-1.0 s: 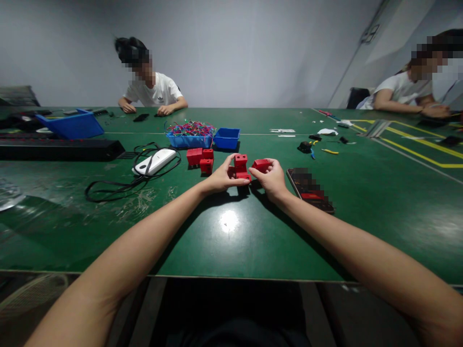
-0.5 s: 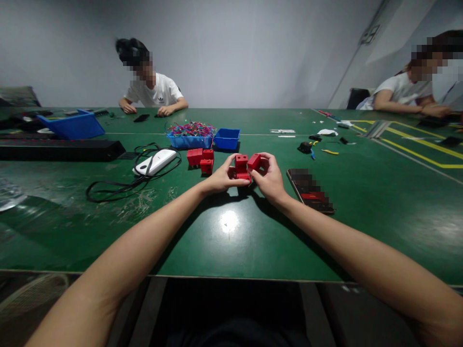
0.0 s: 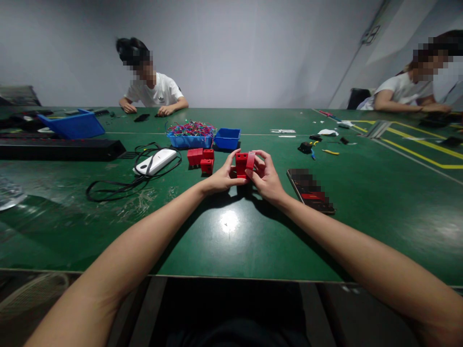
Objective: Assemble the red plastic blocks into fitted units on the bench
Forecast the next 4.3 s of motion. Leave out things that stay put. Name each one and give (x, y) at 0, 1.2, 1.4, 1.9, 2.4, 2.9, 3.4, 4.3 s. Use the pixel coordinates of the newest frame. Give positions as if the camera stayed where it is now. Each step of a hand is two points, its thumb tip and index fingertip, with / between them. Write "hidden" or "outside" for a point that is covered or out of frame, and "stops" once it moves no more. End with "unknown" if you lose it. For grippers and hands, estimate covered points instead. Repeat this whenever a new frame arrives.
red plastic insert block: (252, 165) (246, 166) (246, 166) (246, 168) (247, 168) (249, 169) (249, 170) (249, 174)
left hand: (249, 182)/(241, 150) (249, 180)/(243, 151) (248, 180)/(243, 151) (248, 181)/(243, 152) (247, 182)/(245, 152) (251, 184)/(248, 152) (247, 185)/(243, 151) (199, 161)/(191, 142)
right hand: (246, 171)/(251, 153) (245, 177)/(244, 156) (244, 177)/(245, 157) (243, 178)/(244, 160) (244, 171)/(246, 155) (246, 169)/(248, 153) (241, 179)/(246, 152) (238, 196)/(242, 158)

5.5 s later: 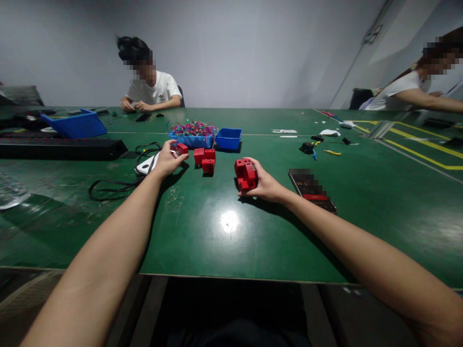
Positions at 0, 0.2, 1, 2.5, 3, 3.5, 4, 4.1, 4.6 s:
red plastic notched block: (242, 174) (242, 175) (238, 183) (240, 172) (237, 171) (240, 177) stops
red plastic insert block: (250, 174) (249, 175) (245, 181) (247, 171) (243, 168) (247, 172) stops
red plastic cover block: (181, 149) (177, 141) (231, 151) (258, 163) (253, 169) (260, 167) (259, 168) stops
left hand: (188, 155)/(177, 141) (186, 147)/(173, 133) (236, 159)/(231, 141) (250, 185)/(244, 156) (250, 191)/(241, 160) (250, 197)/(246, 161) stops
right hand: (239, 196)/(243, 158) (239, 198)/(242, 159) (238, 210)/(235, 165) (237, 195)/(244, 161) (247, 184)/(242, 159) (255, 173)/(258, 160) (259, 175)/(254, 166) (259, 175)/(255, 166) (260, 173)/(260, 164)

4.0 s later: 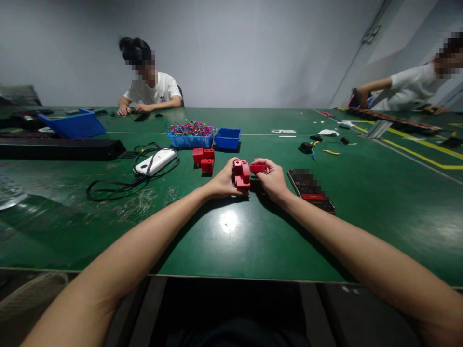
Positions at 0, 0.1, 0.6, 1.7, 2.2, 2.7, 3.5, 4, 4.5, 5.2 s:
right hand: (258, 174)/(253, 165) (259, 174)/(254, 166) (259, 173)/(259, 164) (263, 160)/(255, 161) (268, 160)/(260, 162) (261, 158)/(260, 163) (253, 166)/(261, 163) (254, 171)/(260, 163) (259, 161)/(259, 161) (264, 159)/(258, 161)

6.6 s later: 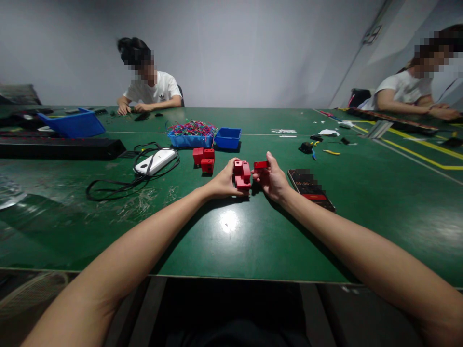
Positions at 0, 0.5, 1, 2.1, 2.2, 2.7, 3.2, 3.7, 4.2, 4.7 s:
red plastic notched block: (240, 176) (240, 176) (240, 176) (240, 176) (240, 176) (240, 177) (240, 177) (241, 176) (240, 166) (241, 166)
red plastic cover block: (261, 169) (265, 175) (259, 169) (265, 163) (263, 164) (257, 164) (258, 164) (264, 167) (248, 177) (247, 174)
left hand: (249, 197)/(245, 162) (249, 197)/(245, 163) (249, 197)/(245, 163) (249, 197)/(245, 163) (249, 197)/(245, 163) (249, 197)/(245, 163) (249, 197)/(244, 163) (250, 196)/(245, 162) (246, 185)/(242, 154) (241, 186)/(244, 156)
right hand: (268, 151)/(258, 164) (271, 155)/(262, 165) (260, 154)/(261, 165) (251, 162)/(258, 169) (251, 163)/(256, 169) (251, 167)/(251, 162) (262, 155)/(263, 161) (252, 166)/(263, 159) (237, 185)/(244, 169) (239, 182)/(241, 165)

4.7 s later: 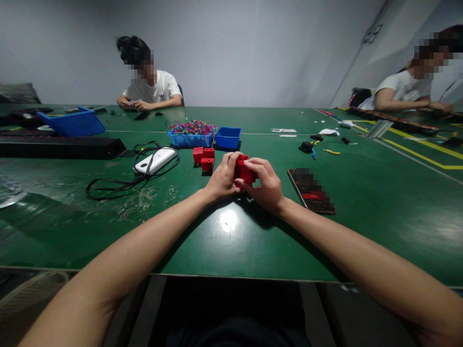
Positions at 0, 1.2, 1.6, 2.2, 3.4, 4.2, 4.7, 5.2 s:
red plastic notched block: (241, 165) (244, 170) (245, 170) (247, 166) (249, 169) (250, 170) (248, 169) (245, 168)
left hand: (241, 185)/(244, 155) (247, 189)/(247, 153) (247, 192)/(246, 154) (252, 183)/(249, 156) (252, 183)/(253, 159) (254, 187)/(254, 159) (254, 183)/(252, 158) (249, 171)/(246, 157)
right hand: (239, 181)/(241, 164) (240, 176)/(250, 149) (239, 177)/(244, 156) (244, 170)/(247, 157) (244, 170)/(251, 162) (246, 171)/(251, 162) (249, 166)/(247, 159) (235, 193)/(245, 151)

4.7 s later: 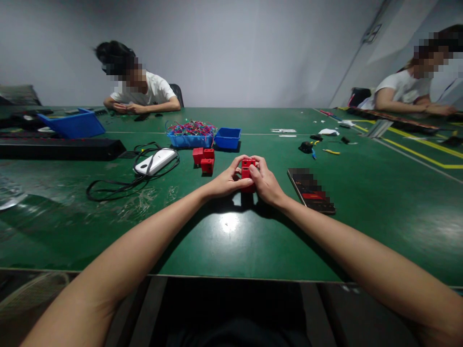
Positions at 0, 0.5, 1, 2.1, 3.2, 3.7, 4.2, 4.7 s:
red plastic notched block: (248, 170) (245, 168) (246, 168) (258, 157) (268, 150) stops
red plastic cover block: (248, 177) (246, 180) (246, 180) (256, 164) (267, 157) stops
red plastic notched block: (208, 161) (208, 161) (208, 161) (208, 161) (208, 153) (225, 160) (231, 165) (248, 170)
left hand: (254, 183)/(252, 158) (249, 171)/(246, 158) (249, 173)/(247, 158) (248, 189)/(246, 180) (227, 170)/(221, 162) (242, 181)/(245, 172) (238, 177)/(231, 168) (238, 183)/(245, 177)
right hand: (249, 166)/(247, 160) (235, 194)/(245, 151) (237, 194)/(246, 152) (256, 170)/(254, 173) (252, 178)/(247, 177) (252, 179)/(245, 176) (252, 178)/(246, 177) (248, 171)/(247, 178)

